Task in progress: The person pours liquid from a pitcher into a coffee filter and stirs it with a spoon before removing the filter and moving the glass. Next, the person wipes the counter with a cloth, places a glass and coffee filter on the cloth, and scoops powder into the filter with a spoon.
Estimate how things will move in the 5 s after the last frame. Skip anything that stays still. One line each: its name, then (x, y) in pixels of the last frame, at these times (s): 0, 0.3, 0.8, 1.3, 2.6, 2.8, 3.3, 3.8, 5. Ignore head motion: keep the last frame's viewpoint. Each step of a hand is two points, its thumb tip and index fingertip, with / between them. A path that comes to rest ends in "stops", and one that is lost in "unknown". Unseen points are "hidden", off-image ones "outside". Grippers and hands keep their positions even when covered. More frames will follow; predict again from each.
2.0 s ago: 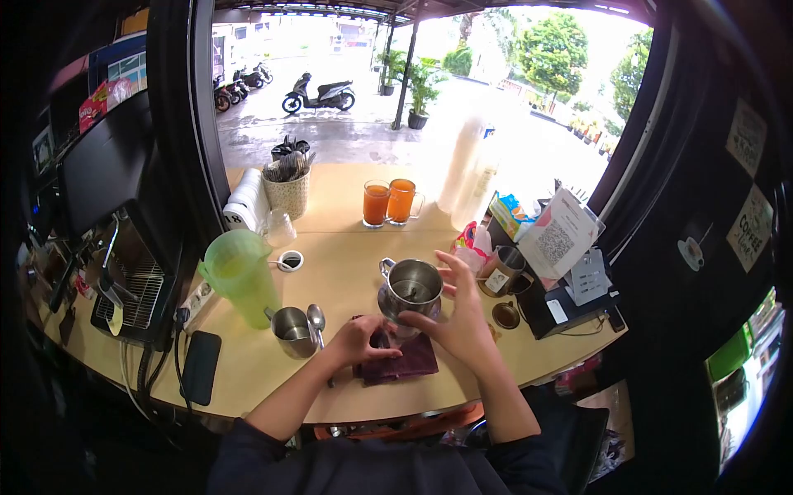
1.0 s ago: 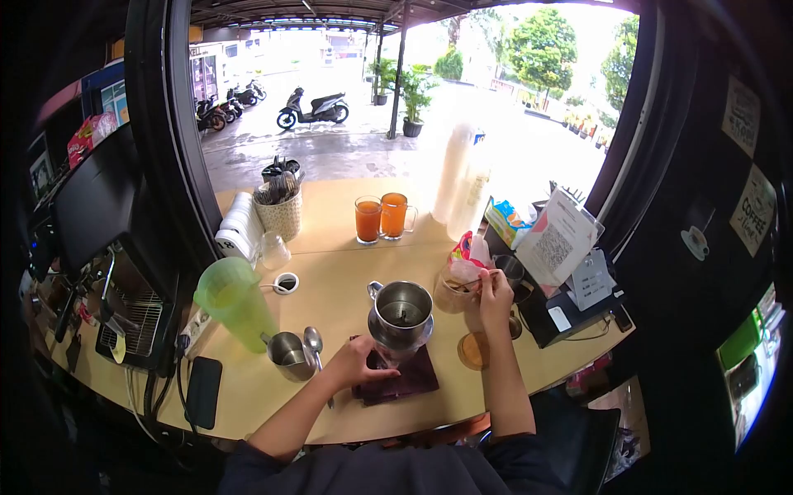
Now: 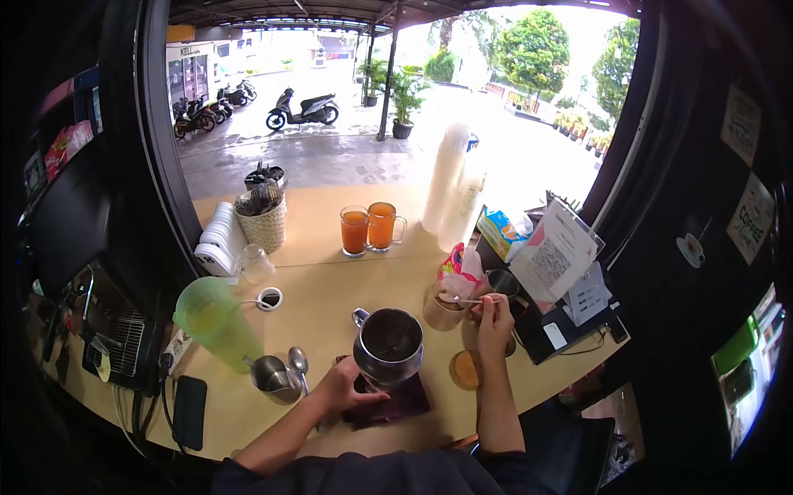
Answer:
long metal scooping spoon: (467, 301) (472, 300) (481, 300) (462, 335) (480, 297) (469, 294) (466, 300) (467, 301) (482, 295)

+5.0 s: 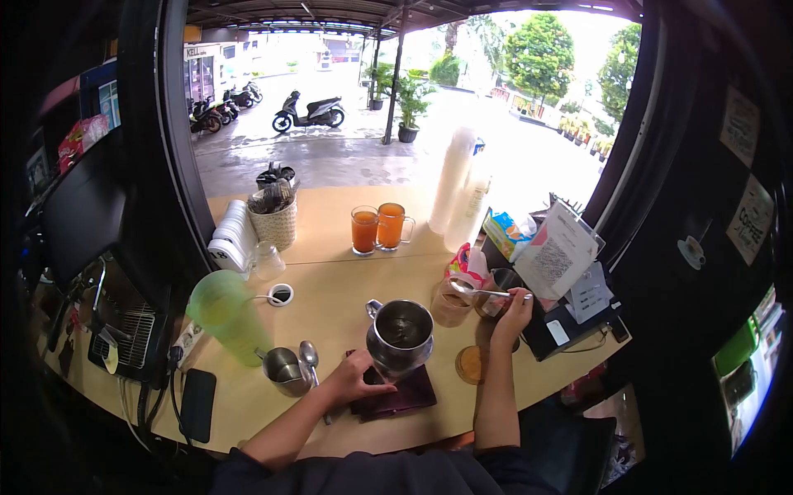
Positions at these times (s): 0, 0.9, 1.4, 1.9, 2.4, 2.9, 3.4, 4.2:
long metal scooping spoon: (487, 292) (461, 321) (437, 349) (502, 288) (475, 297) stops
right hand: (523, 289)/(512, 293) (522, 297)/(504, 303) (457, 352)/(456, 347) (554, 279)/(540, 283) (491, 286)/(491, 292) (482, 290)/(484, 293) (487, 290)/(486, 294) (492, 291)/(490, 294)

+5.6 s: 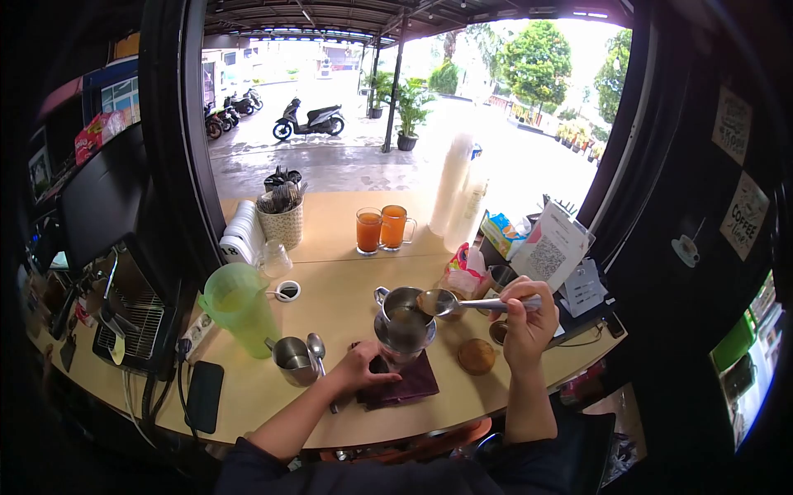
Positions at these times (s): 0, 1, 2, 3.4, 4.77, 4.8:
long metal scooping spoon: (473, 303) (438, 305) (469, 296) stops
right hand: (509, 297)/(509, 293) (441, 312)/(448, 301) (480, 280)/(486, 291) stops

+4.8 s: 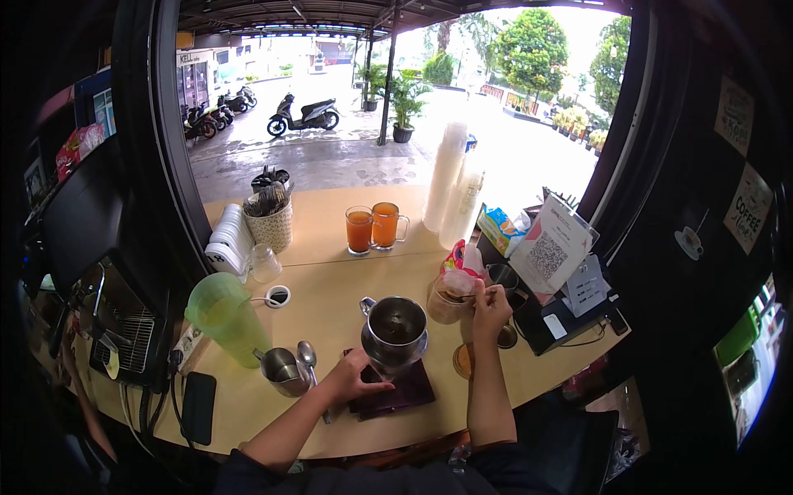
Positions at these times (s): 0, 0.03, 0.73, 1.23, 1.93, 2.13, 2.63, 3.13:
long metal scooping spoon: (466, 298) (466, 298) (476, 293) (485, 298) (426, 338) (427, 342) (441, 340) (485, 291)
right hand: (479, 282)/(482, 296) (479, 282)/(483, 296) (500, 285)/(495, 294) (542, 293)/(532, 304) (422, 367)/(443, 354) (426, 369)/(445, 355) (458, 358)/(470, 350) (516, 283)/(509, 289)

